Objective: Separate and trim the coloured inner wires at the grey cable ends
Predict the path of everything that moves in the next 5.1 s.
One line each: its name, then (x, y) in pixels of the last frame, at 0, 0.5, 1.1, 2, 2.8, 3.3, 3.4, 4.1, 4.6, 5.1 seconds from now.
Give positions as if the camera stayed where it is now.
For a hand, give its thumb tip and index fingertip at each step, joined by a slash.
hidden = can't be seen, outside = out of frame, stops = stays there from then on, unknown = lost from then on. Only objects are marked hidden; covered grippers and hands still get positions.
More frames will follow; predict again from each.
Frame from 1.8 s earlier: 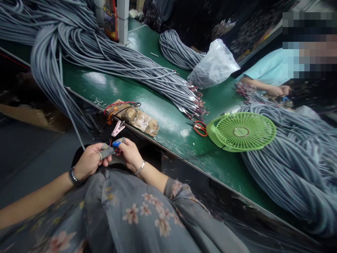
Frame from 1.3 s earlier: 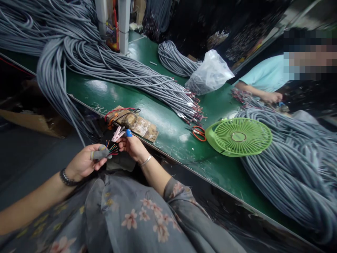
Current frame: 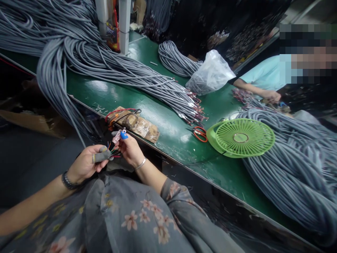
right hand: (118, 127)/(115, 138) (119, 124)/(115, 133) (116, 129)/(115, 137) (121, 124)/(115, 133) (120, 125)/(114, 133) (124, 123)/(115, 135) (124, 124)/(116, 136) (122, 123)/(113, 131) (122, 126)/(115, 141) (106, 149)/(112, 151)

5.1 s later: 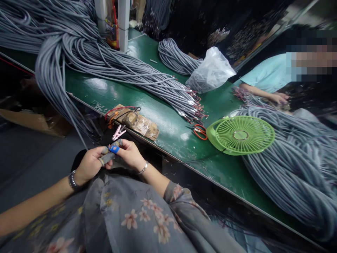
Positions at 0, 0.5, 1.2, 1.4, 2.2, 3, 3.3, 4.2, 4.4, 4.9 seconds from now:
left hand: (117, 157)/(111, 161) (113, 148)/(106, 152) (117, 149)/(111, 153) (115, 153)/(109, 157) (114, 147)/(109, 152) (115, 152)/(110, 158) (114, 150)/(108, 154) (116, 147)/(111, 153) (116, 149)/(112, 153) (119, 158)/(114, 161)
right hand: (105, 147)/(112, 149) (120, 125)/(115, 138) (122, 120)/(114, 132) (123, 122)/(115, 134) (121, 123)/(114, 132) (114, 140)/(118, 146) (118, 128)/(115, 139) (119, 121)/(116, 132) (121, 120)/(113, 133) (111, 150)/(117, 151)

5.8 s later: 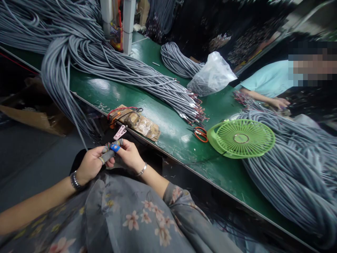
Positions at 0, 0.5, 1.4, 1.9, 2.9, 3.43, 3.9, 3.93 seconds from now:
grey cable with fanned coloured wires: (108, 153) (106, 150) (109, 146) (106, 149) (102, 145) (105, 144) (103, 147) (103, 148)
left hand: (117, 154)/(112, 160) (114, 150)/(108, 155) (116, 147)/(110, 151) (114, 150)/(108, 152) (108, 146)/(103, 149) (111, 146)/(106, 147) (111, 148)/(104, 152) (111, 148)/(104, 152)
right hand: (108, 146)/(114, 148) (118, 136)/(121, 144) (124, 119)/(118, 132) (120, 125)/(117, 134) (120, 124)/(116, 132) (123, 121)/(117, 130) (121, 127)/(116, 144) (119, 129)/(115, 145)

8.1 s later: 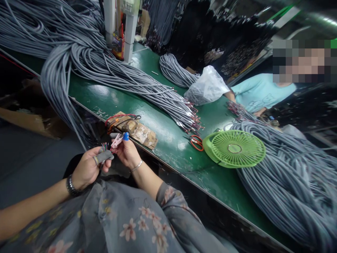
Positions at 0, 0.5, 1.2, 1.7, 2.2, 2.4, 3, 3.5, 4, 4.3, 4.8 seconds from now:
grey cable with fanned coloured wires: (105, 153) (103, 155) (102, 152) (98, 157) (81, 133) (88, 111) hidden hidden hidden hidden hidden
small bunch of grey cables with white-banded ends: hidden hidden hidden hidden hidden hidden hidden (139, 96) (139, 96) (150, 102) (92, 18)
left hand: (115, 154)/(110, 157) (112, 155)/(107, 158) (110, 152)/(105, 156) (108, 156)/(103, 158) (93, 139)/(90, 135) (102, 115)/(96, 110) (118, 76)/(108, 78) (82, 82)/(81, 88) (137, 96)/(134, 97) (156, 108)/(154, 105) (119, 8)/(122, 30)
right hand: (122, 127)/(111, 138) (127, 128)/(113, 139) (117, 133)/(115, 138) (121, 142)/(113, 152) (140, 119)/(139, 125) (143, 113)/(145, 119) (143, 117)/(142, 119) (145, 116)/(147, 119) (141, 115)/(144, 118) stops

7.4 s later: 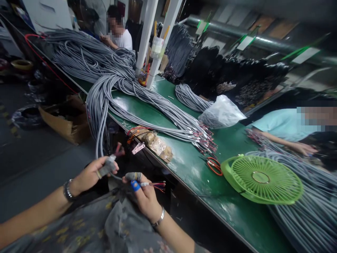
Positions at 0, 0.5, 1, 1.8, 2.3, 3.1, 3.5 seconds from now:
small bunch of grey cables with white-banded ends: (107, 166) (104, 164) (110, 171) (114, 172) (112, 167) (111, 169) (108, 162)
left hand: (114, 167)/(113, 170) (123, 162)/(125, 158) (128, 169)/(129, 167) (127, 174)/(120, 179) (128, 171)/(122, 174) (128, 169)/(121, 174) (130, 165)/(121, 169)
right hand: (133, 180)/(123, 179) (113, 174)/(120, 181) (118, 177)/(117, 181) (123, 163)/(128, 168) (123, 160)/(129, 166) (121, 162)/(127, 165) (144, 147)/(138, 156)

